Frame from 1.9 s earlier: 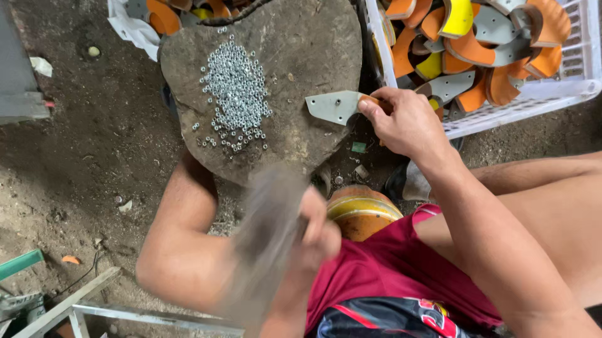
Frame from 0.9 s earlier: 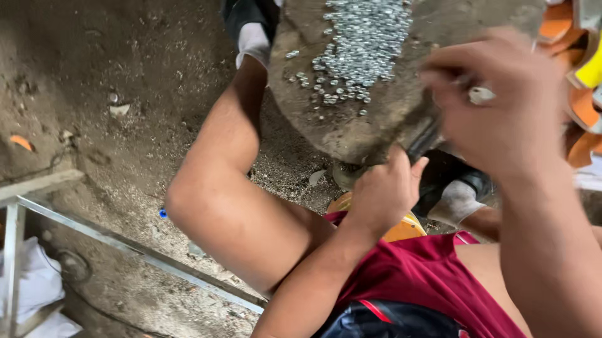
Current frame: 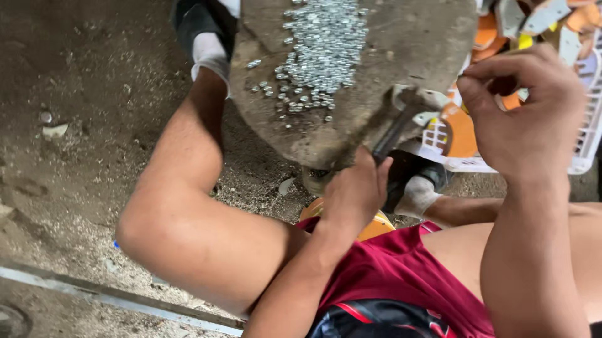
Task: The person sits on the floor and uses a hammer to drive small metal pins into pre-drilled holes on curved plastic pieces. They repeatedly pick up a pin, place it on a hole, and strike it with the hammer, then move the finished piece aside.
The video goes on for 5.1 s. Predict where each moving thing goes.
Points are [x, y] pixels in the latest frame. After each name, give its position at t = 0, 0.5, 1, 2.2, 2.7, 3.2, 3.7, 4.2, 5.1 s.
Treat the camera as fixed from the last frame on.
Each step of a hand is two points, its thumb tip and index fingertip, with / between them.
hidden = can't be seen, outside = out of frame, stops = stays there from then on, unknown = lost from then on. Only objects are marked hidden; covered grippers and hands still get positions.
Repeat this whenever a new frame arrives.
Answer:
hammer with dark handle: [397, 127] [388, 128] [386, 126] [388, 234] [351, 214] [321, 213] [386, 125] [406, 136] [429, 121]
orange curved piece with gray plate: [447, 113] [428, 105] [426, 106] [429, 92] [429, 92] [431, 92] [429, 104] [450, 109] [446, 107]
small silver nut: hidden hidden [415, 115] [423, 83] [423, 83] [425, 83] [421, 95] hidden hidden
left hand: [388, 160]/[365, 160] [383, 160]/[361, 159] [382, 159]/[361, 160] [425, 194]/[408, 184] [420, 192]/[412, 190] [413, 213]/[394, 201] [384, 165]/[367, 165] [392, 166]/[370, 165] [399, 172]/[382, 162]
right hand: [453, 92]/[456, 83] [426, 126]/[423, 115] [422, 126]/[422, 115] [445, 94]/[453, 93] [444, 95]/[454, 92] [447, 93]/[456, 91] [443, 104]/[448, 103] [461, 77]/[465, 68] [303, 85]/[296, 78]

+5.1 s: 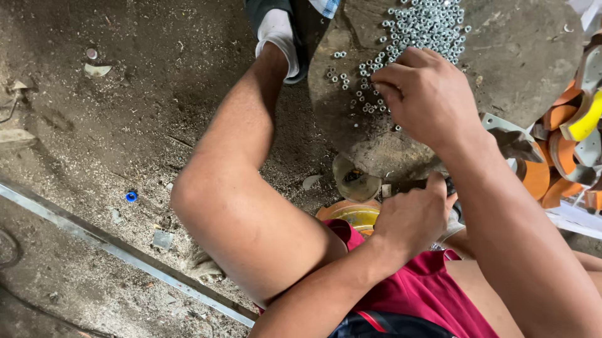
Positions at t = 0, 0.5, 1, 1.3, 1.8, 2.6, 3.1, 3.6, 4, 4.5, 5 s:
hammer with dark handle: [499, 155] [456, 180] [470, 165] [467, 165] [466, 164] [516, 143] [506, 122] [475, 126] [447, 134] [424, 170] [432, 172]
orange curved piece with gray plate: [522, 146] [527, 150] [518, 160] [514, 157] [513, 157] [470, 135] [458, 134] [456, 134] [461, 135] [532, 118] outside
small silver nut: [373, 83] [429, 102] [481, 120] [478, 119] [478, 119] [472, 118] [468, 118] [467, 117] [470, 118] hidden hidden
left hand: [453, 197]/[433, 183] [452, 196]/[430, 183] [445, 193]/[423, 192] [444, 193]/[420, 189] [443, 192]/[419, 188] [491, 208]/[463, 201] [484, 199]/[460, 180] [464, 209]/[439, 201] [441, 173]/[418, 170] [417, 202]/[400, 204] [422, 201]/[398, 201]
right hand: [382, 88]/[376, 79] [394, 87]/[393, 76] [493, 124]/[489, 111] [490, 124]/[487, 112] [488, 122]/[487, 110] [499, 141]/[510, 145] [497, 140]/[508, 146] [496, 140]/[507, 146] [500, 139]/[511, 147] [576, 128]/[566, 116] outside

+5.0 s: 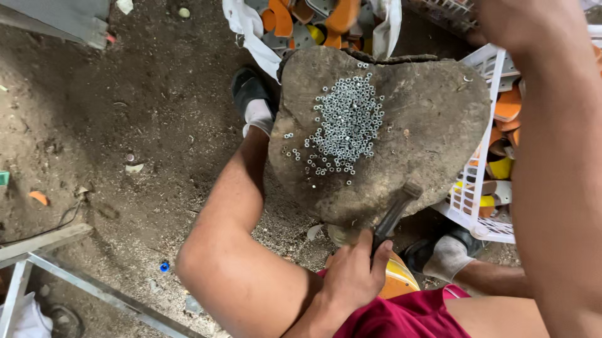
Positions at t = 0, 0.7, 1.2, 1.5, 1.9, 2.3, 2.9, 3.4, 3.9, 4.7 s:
hammer with dark handle: [395, 214] [402, 215] [408, 210] [385, 196] [391, 196] [404, 192] [407, 194] [402, 210] [432, 183] [429, 182]
brown curved piece with gray plate: [501, 192] [501, 192] [526, 191] [545, 161] [445, 173] [448, 172] [456, 174] [459, 180] [463, 187] [465, 185]
left hand: [388, 244]/[372, 246] [400, 244]/[386, 246] [404, 239]/[391, 240] [390, 229]/[378, 236] [391, 227]/[378, 233] [399, 224]/[380, 218] [403, 225]/[383, 220] [405, 226]/[388, 222] [403, 225]/[390, 210] [404, 226]/[389, 213]
right hand: outside/[490, 9] [576, 171]/[577, 172] [473, 182]/[504, 186] [553, 203]/[572, 169] [474, 177]/[471, 170] [477, 181]/[481, 176] [461, 187]/[477, 169] [380, 177]/[379, 164] [350, 165]/[349, 157] [333, 156]/[330, 148]

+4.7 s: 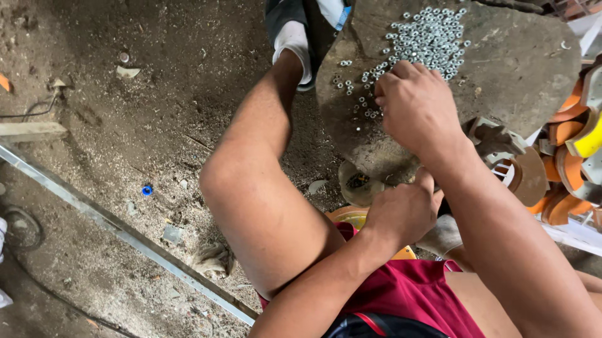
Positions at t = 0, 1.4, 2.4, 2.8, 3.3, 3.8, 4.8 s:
hammer with dark handle: [482, 150] [446, 157] [457, 155] [485, 167] [469, 160] [451, 156] [450, 181]
brown curved piece with gray plate: [522, 160] [497, 145] [504, 146] [495, 144] [497, 145] [492, 145] [522, 160]
left hand: [441, 190]/[422, 176] [433, 187]/[410, 182] [444, 187]/[426, 180] [482, 203]/[462, 199] [457, 189]/[436, 182] [437, 188]/[412, 188] [448, 193]/[424, 188]
right hand: [384, 101]/[383, 92] [501, 148]/[507, 135] [524, 151]/[519, 148] [518, 153]/[512, 149] [518, 152]/[514, 148] [512, 152]/[508, 151] [409, 116]/[402, 104]

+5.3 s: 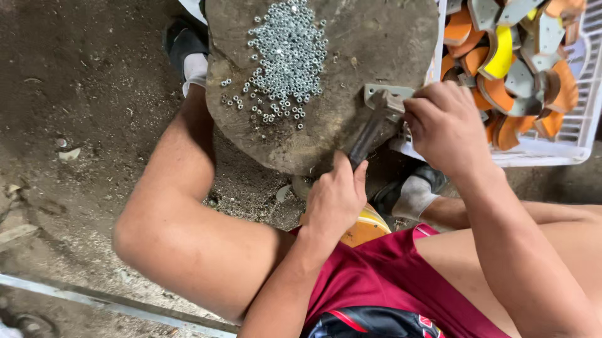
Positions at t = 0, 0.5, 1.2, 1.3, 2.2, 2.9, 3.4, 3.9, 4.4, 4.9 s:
hammer with dark handle: [371, 130] [369, 128] [365, 129] [368, 133] [386, 146] [380, 135] [375, 156] [375, 155] [380, 142] [381, 142]
brown curved piece with gray plate: [403, 99] [402, 99] [399, 102] [400, 102] [393, 102] [409, 100] [417, 106] [423, 109] [420, 117] [419, 115]
small silver nut: hidden [398, 108] hidden hidden [385, 97] hidden hidden hidden hidden hidden
small silver nut: hidden hidden hidden hidden hidden hidden [294, 107] [337, 98] [378, 90] [377, 86]
left hand: [363, 165]/[347, 161] [364, 162]/[346, 159] [362, 165]/[348, 168] [361, 178]/[346, 181] [381, 177]/[366, 159] [369, 170]/[351, 173] [375, 177]/[357, 179] [370, 177]/[353, 179] stops
right hand: [409, 114]/[408, 107] [403, 122]/[401, 110] [410, 106]/[411, 109] [410, 106]/[410, 111] [409, 106]/[408, 106] [424, 80]/[436, 60] [301, 109]/[297, 102] [307, 90]/[312, 81] [387, 94]/[386, 82] [386, 88]/[388, 73]

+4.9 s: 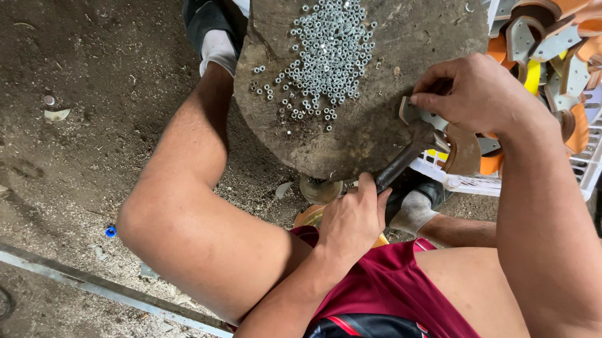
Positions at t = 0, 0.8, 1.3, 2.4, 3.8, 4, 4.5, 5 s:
hammer with dark handle: [406, 157] [404, 158] [399, 156] [390, 131] [378, 160] [377, 158] [373, 160] [369, 159]
brown curved piece with gray plate: [451, 136] [451, 134] [431, 119] [429, 121] hidden hidden hidden hidden
yellow curved piece with gray plate: [484, 146] [484, 146] [484, 146] [484, 146] [484, 146] [484, 146] [479, 147] [525, 125]
small silver nut: [410, 100] [409, 99] [398, 103] hidden hidden hidden hidden hidden
left hand: [387, 191]/[367, 189] [386, 191]/[364, 187] [387, 188]/[368, 186] [379, 172]/[362, 174] [372, 192]/[356, 195] [372, 193]/[357, 195] [374, 189]/[358, 191] [374, 188]/[361, 192]
right hand: [420, 103]/[423, 89] [417, 101]/[423, 89] [432, 123]/[448, 130] [428, 118]/[446, 129] outside [578, 24]/[568, 27] [434, 139]/[452, 140] [502, 152]/[521, 126]

